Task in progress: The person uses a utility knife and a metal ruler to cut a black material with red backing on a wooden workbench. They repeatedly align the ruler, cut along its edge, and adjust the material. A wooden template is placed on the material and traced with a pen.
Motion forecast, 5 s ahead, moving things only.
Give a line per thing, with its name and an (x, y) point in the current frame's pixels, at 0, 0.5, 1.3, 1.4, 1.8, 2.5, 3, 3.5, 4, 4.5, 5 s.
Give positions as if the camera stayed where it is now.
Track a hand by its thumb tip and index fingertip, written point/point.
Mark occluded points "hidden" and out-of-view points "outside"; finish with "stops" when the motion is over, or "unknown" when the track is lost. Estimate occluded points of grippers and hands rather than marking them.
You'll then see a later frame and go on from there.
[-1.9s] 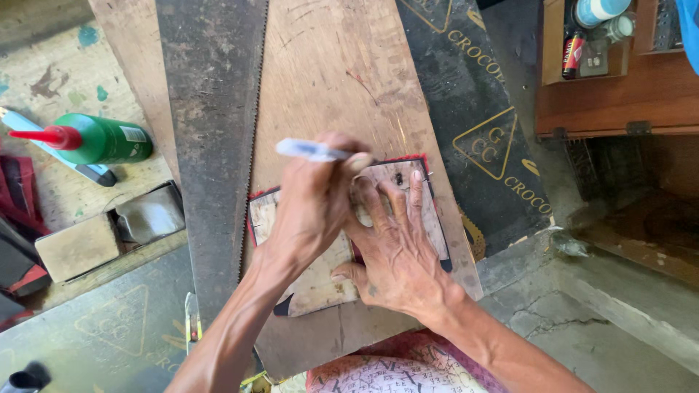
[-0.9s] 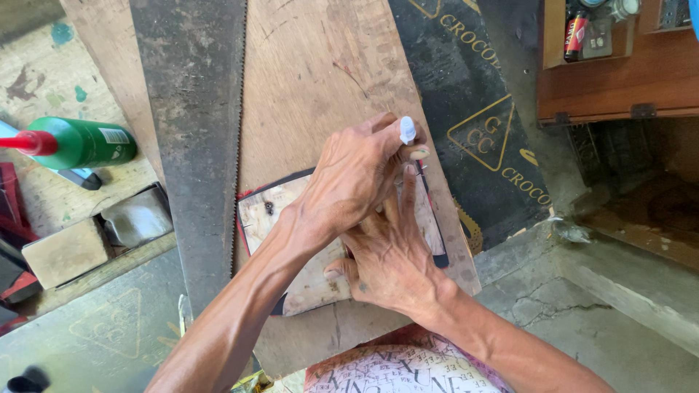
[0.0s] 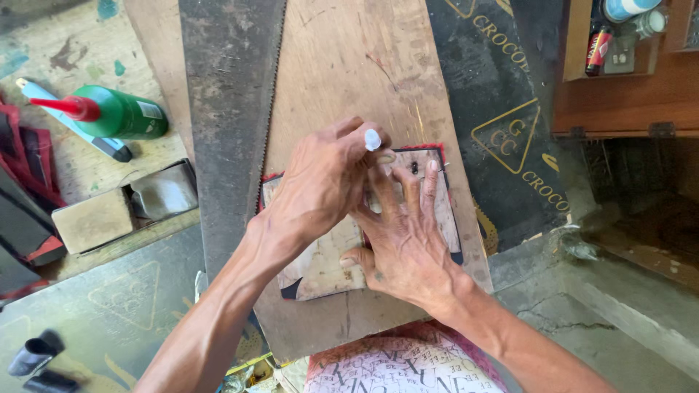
white pen: (372, 141) (199, 235) (237, 219) (273, 207) (225, 207) (258, 185) (349, 183) (388, 158) (315, 148) (231, 257) (240, 250)
left hand: (364, 155)/(381, 146) (244, 192)/(239, 188) (256, 203)/(247, 193) (272, 203)/(270, 184) (252, 197)/(248, 189) (265, 189)/(261, 175) (320, 191)/(329, 161) (359, 170)/(367, 149) (343, 147)/(353, 116) (254, 218)/(235, 208) (257, 215)/(238, 202)
right hand: (346, 259)/(339, 193) (351, 257)/(331, 183) (352, 261)/(297, 190) (353, 261)/(299, 192) (352, 261)/(295, 189) (352, 258)/(301, 188) (347, 256)/(324, 206) (358, 260)/(329, 195) (348, 255)/(319, 195) (315, 241)/(277, 186) (325, 238)/(267, 189)

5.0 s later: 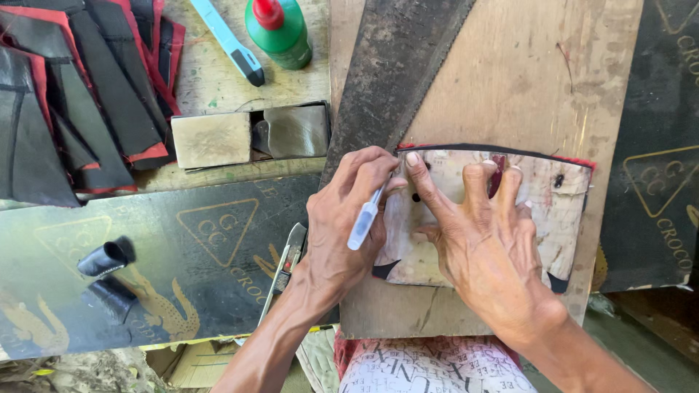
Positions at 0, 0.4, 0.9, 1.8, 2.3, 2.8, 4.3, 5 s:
white pen: (368, 214) (375, 206) (375, 200) (368, 217) (333, 230) (324, 283) (346, 273) (343, 288)
left hand: (394, 183)/(393, 164) (399, 182)/(395, 166) (400, 182)/(399, 166) (395, 206)/(391, 194) (368, 232)/(366, 227) (356, 262)/(357, 259) (363, 265)/(368, 255) (374, 278)/(372, 276)
right hand: (437, 230)/(408, 158) (438, 230)/(409, 156) (437, 229)/(412, 158) (414, 239)/(417, 161) (410, 239)/(417, 161) (407, 252)/(416, 154) (411, 240)/(414, 155) (422, 239)/(418, 160)

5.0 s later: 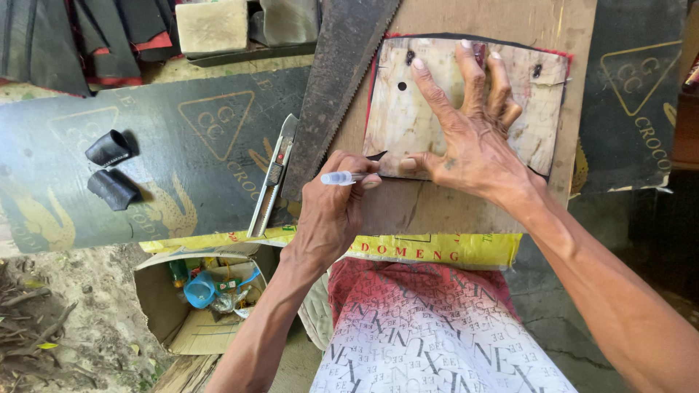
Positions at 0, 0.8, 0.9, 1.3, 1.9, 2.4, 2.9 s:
white pen: (343, 178) (374, 185) (402, 190) (396, 189) (218, 127) (242, 142) (242, 142)
pale wooden template: (463, 111) (463, 111) (463, 111) (463, 111) (449, 131) (642, 114) (620, 115)
silver utility knife: (273, 176) (273, 176) (273, 176) (273, 176) (273, 176) (264, 167) (273, 150)
left hand: (371, 176)/(370, 171) (394, 183)/(397, 170) (402, 196)/(410, 178) (413, 196)/(425, 180) (224, 161)/(198, 161) (312, 173)/(279, 129) (310, 166)/(276, 127)
right hand: (417, 165)/(415, 74) (417, 164)/(415, 73) (414, 160)/(412, 71) (424, 162)/(410, 75) (449, 146)/(453, 42) (665, 47)/(666, 24) (635, 103)/(665, 73)

